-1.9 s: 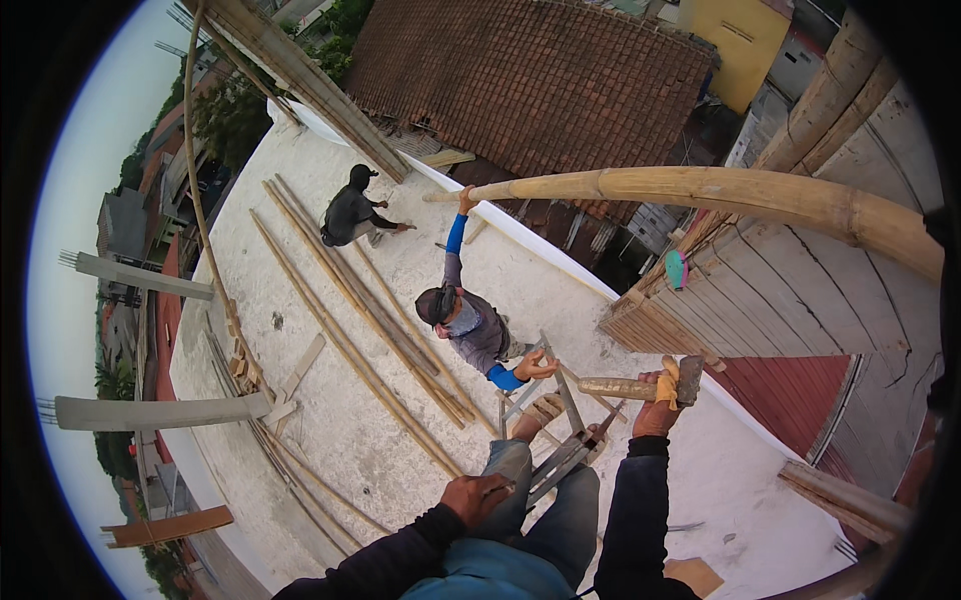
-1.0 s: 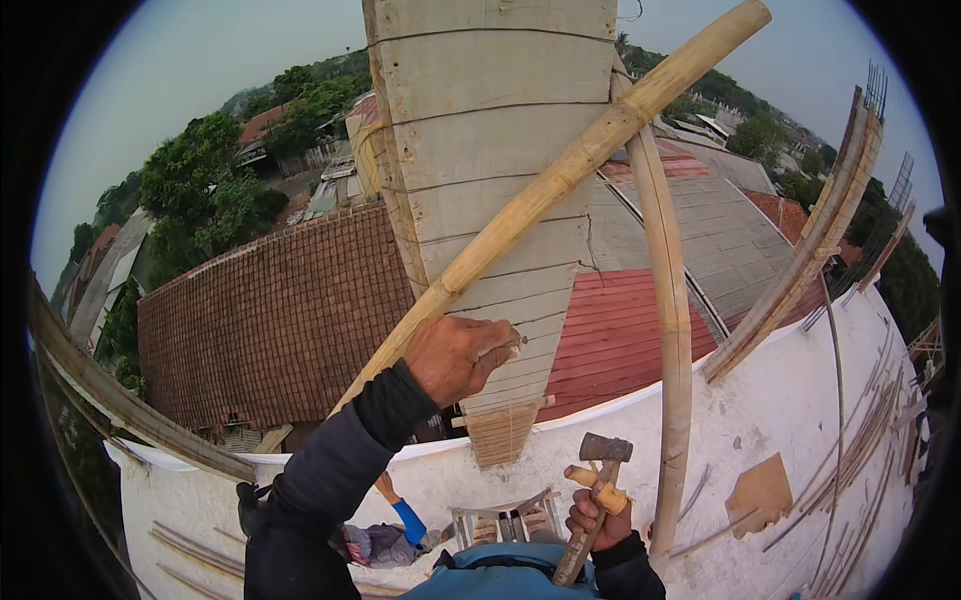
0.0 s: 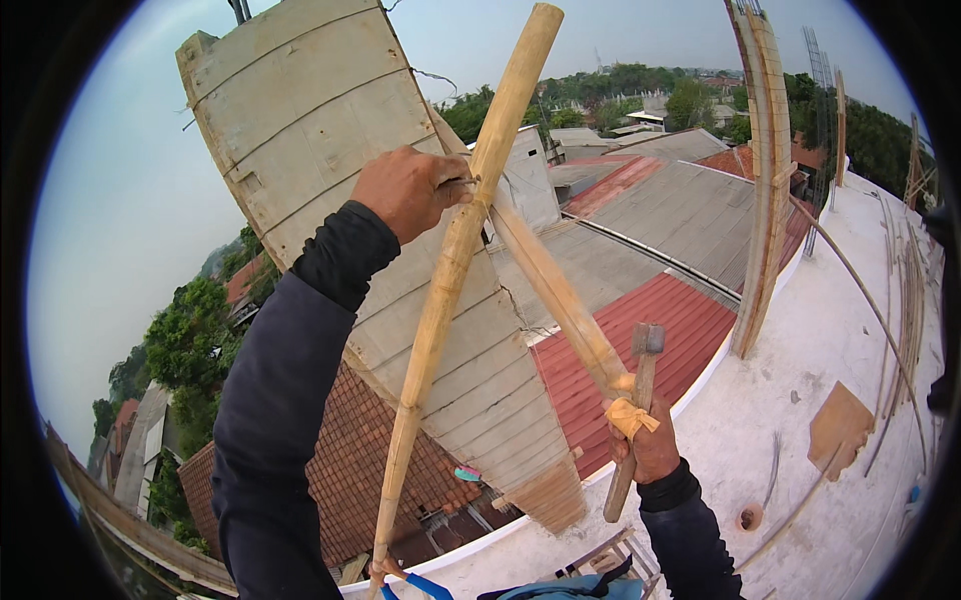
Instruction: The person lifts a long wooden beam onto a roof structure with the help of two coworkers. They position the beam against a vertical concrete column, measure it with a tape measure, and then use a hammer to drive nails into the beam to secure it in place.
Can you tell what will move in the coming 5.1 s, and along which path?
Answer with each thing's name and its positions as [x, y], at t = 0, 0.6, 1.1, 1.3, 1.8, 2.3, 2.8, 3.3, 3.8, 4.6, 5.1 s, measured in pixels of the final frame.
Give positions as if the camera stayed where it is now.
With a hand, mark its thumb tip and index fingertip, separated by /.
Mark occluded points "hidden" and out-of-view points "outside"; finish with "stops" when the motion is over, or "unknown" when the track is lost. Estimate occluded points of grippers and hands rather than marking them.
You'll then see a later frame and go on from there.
hatchet hammer with wooden handle: [637, 412] [661, 300] [632, 370] [634, 367] [646, 369] [702, 387] [704, 337] [632, 163] [548, 138] [538, 139] [567, 199]
nail with thin string: [468, 183] [550, 336] hidden hidden hidden [665, 400] [667, 332] [580, 145] [512, 129] hidden hidden
left hand: [469, 193]/[466, 177] [548, 352]/[545, 345] [610, 388]/[617, 384] [614, 391]/[622, 389] [616, 393]/[618, 393] [545, 344]/[540, 337] [533, 360]/[536, 356] [461, 123]/[465, 114] [464, 112]/[461, 108] [456, 122]/[446, 122] [457, 91]/[449, 93]
right hand: [612, 400]/[612, 387] [630, 305]/[638, 283] [619, 386]/[620, 375] [622, 390]/[621, 378] [633, 390]/[635, 376] [683, 382]/[691, 370] [688, 321]/[698, 311] [615, 144]/[617, 144] [538, 122]/[534, 125] [515, 118]/[516, 124] [540, 152]/[531, 156]

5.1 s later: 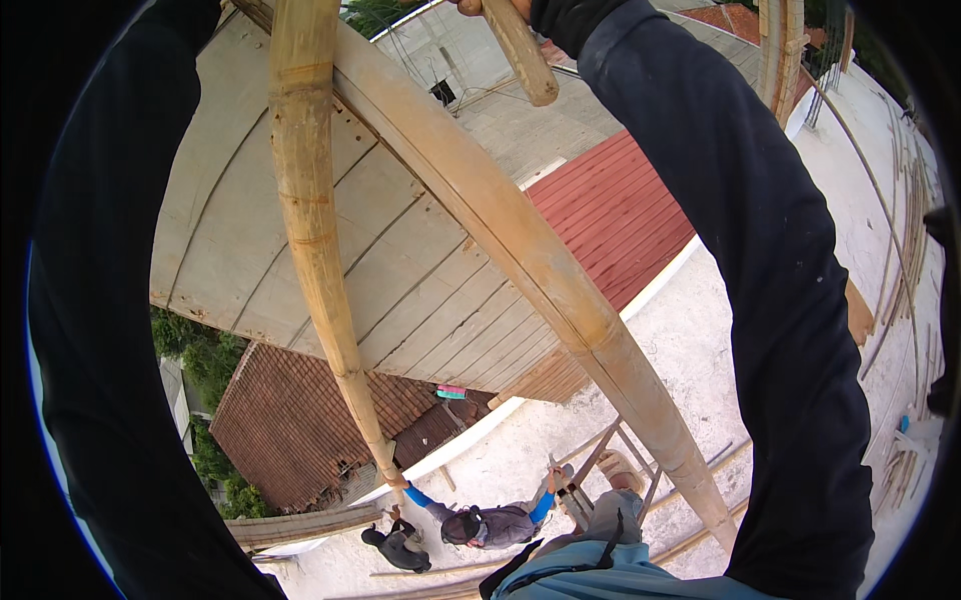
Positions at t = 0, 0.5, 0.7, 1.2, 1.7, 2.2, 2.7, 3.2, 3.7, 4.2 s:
hatchet hammer with wooden handle: [510, 33] [558, 31] [491, 1] [483, 1] outside outside outside outside outside outside

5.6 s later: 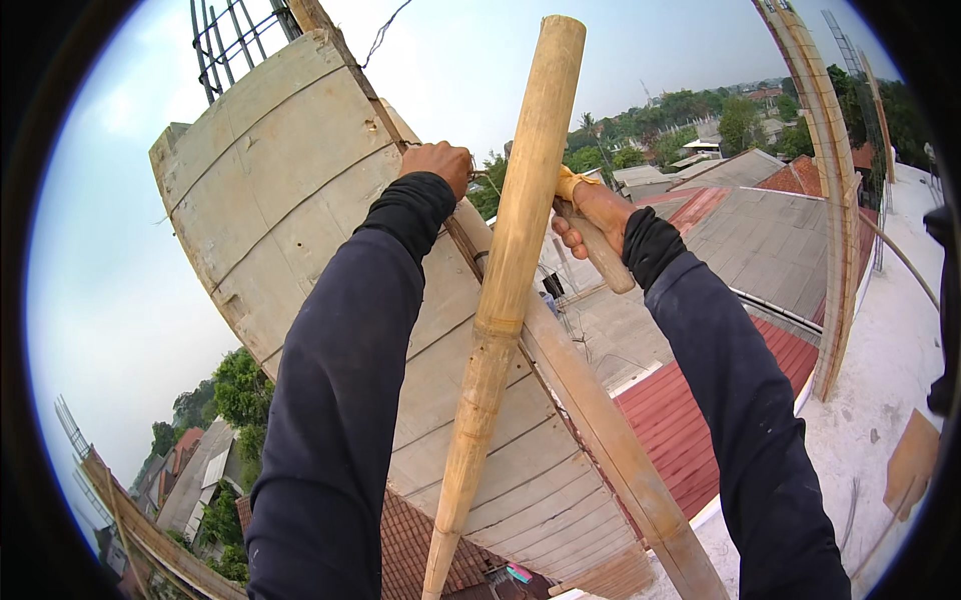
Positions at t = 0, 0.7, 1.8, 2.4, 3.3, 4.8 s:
hatchet hammer with wooden handle: [574, 219] [625, 216] outside outside outside hidden
nail with thin string: hidden hidden hidden hidden [509, 198] [480, 178]
left hand: [460, 175]/[453, 175] [455, 168]/[459, 164] outside outside outside outside
right hand: [554, 186]/[549, 208] [614, 192]/[607, 216] outside outside [543, 194]/[540, 192] [501, 159]/[494, 154]

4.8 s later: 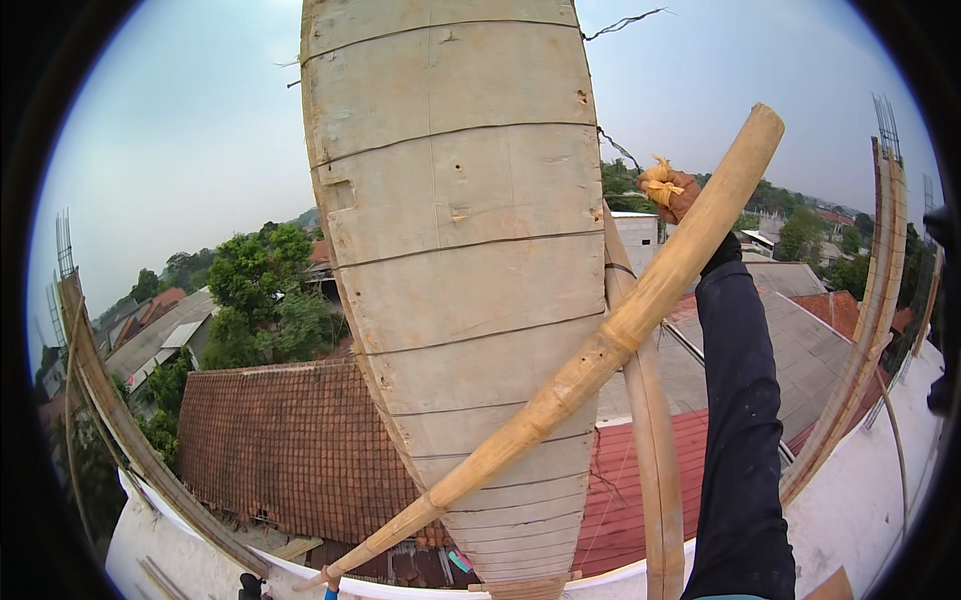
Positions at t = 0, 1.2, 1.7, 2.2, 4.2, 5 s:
right hand: [657, 190]/[646, 179] [682, 222]/[664, 212] [648, 173]/[644, 159] [649, 218]/[643, 203] [665, 280]/[657, 274] [667, 317]/[662, 302]

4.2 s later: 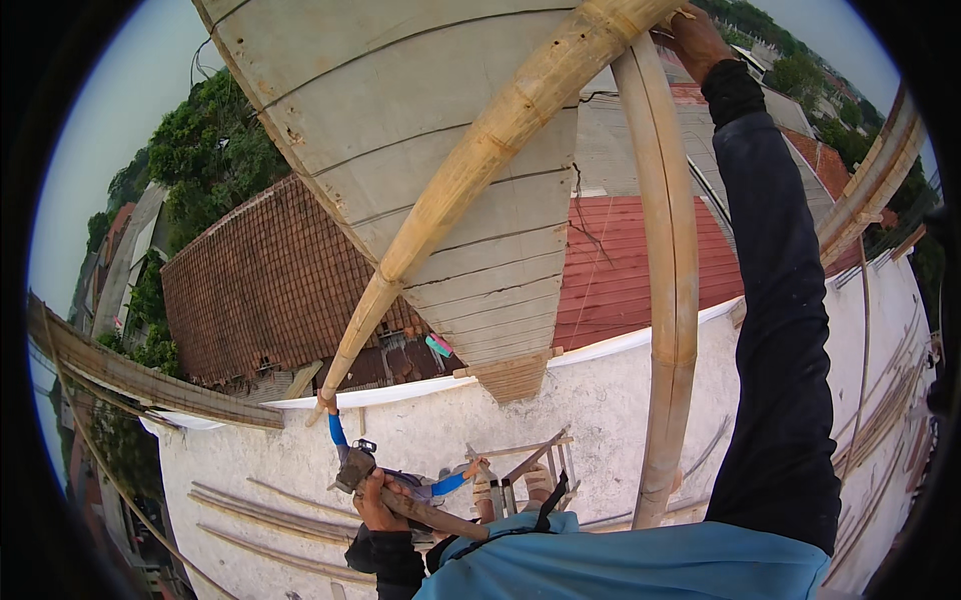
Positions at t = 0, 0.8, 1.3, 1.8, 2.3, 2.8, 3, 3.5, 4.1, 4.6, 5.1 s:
hatchet hammer with wooden handle: [402, 504] [406, 501] [372, 521] [417, 549] [432, 575] [423, 569] [422, 565] [387, 538] [403, 495] [432, 497] [440, 499]
teal and pink tape measure: [438, 345] [438, 345] [438, 345] [438, 345] [438, 345] [439, 345] [435, 355] [382, 405] [443, 492] [486, 513] [500, 536]
left hand: [376, 472]/[382, 478] [381, 471]/[385, 474] [345, 498]/[355, 500] [398, 530]/[406, 534] [416, 562]/[419, 566] [414, 557]/[418, 563] [414, 551]/[418, 557] [370, 518]/[377, 523] [423, 471]/[425, 476] [463, 478]/[458, 484] [468, 492]/[466, 488]
right hand: [662, 12]/[651, 6] [663, 53]/[656, 37] [785, 252]/[780, 213] [470, 382]/[476, 365] [449, 352]/[461, 347] [461, 337]/[457, 337] [457, 347]/[452, 346] [398, 404]/[394, 381] [433, 507]/[446, 454] [473, 509]/[480, 476] [489, 520]/[477, 483]

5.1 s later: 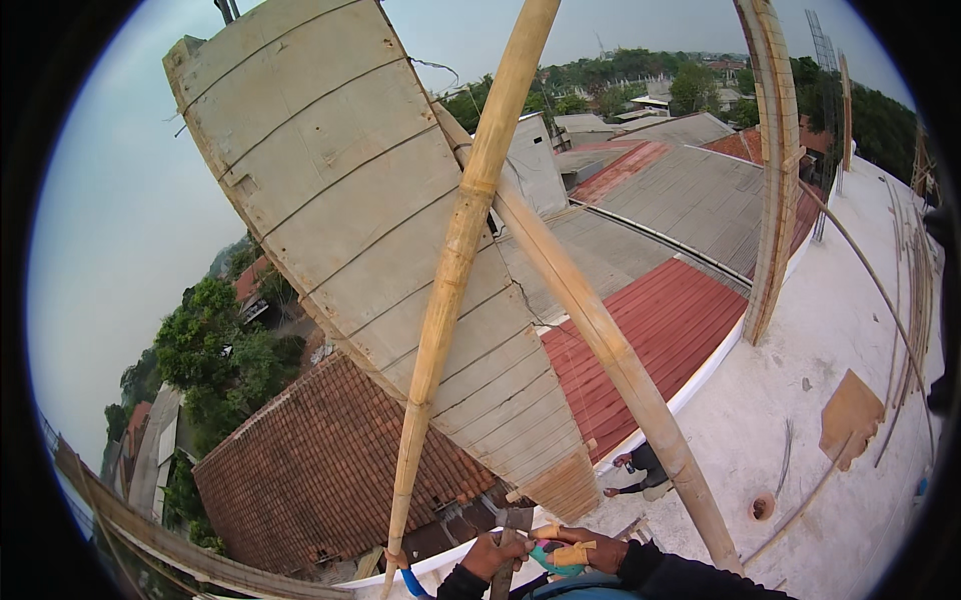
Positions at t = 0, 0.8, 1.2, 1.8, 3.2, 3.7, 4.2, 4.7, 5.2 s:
hatchet hammer with wooden handle: [506, 558] [407, 509] hidden hidden hidden hidden hidden hidden [345, 470]
teal and pink tape measure: [559, 555] [774, 263] [658, 136] [585, 95] [562, 70] [564, 72] [565, 80] [558, 80] [559, 89]
left hand: [527, 542]/[527, 545] [420, 509]/[425, 515] [409, 521]/[413, 522] [405, 518]/[410, 520] [412, 521]/[419, 525] [417, 523]/[424, 529] [421, 524]/[429, 530] [421, 527]/[429, 533] [341, 435]/[348, 446]
right hand: [550, 554]/[534, 535] [754, 272]/[754, 250] [640, 142]/[638, 127] [586, 106]/[577, 89] [566, 76]/[550, 71] [576, 71]/[561, 73] [575, 76]/[562, 77] [568, 74]/[539, 79] [570, 87]/[552, 85]

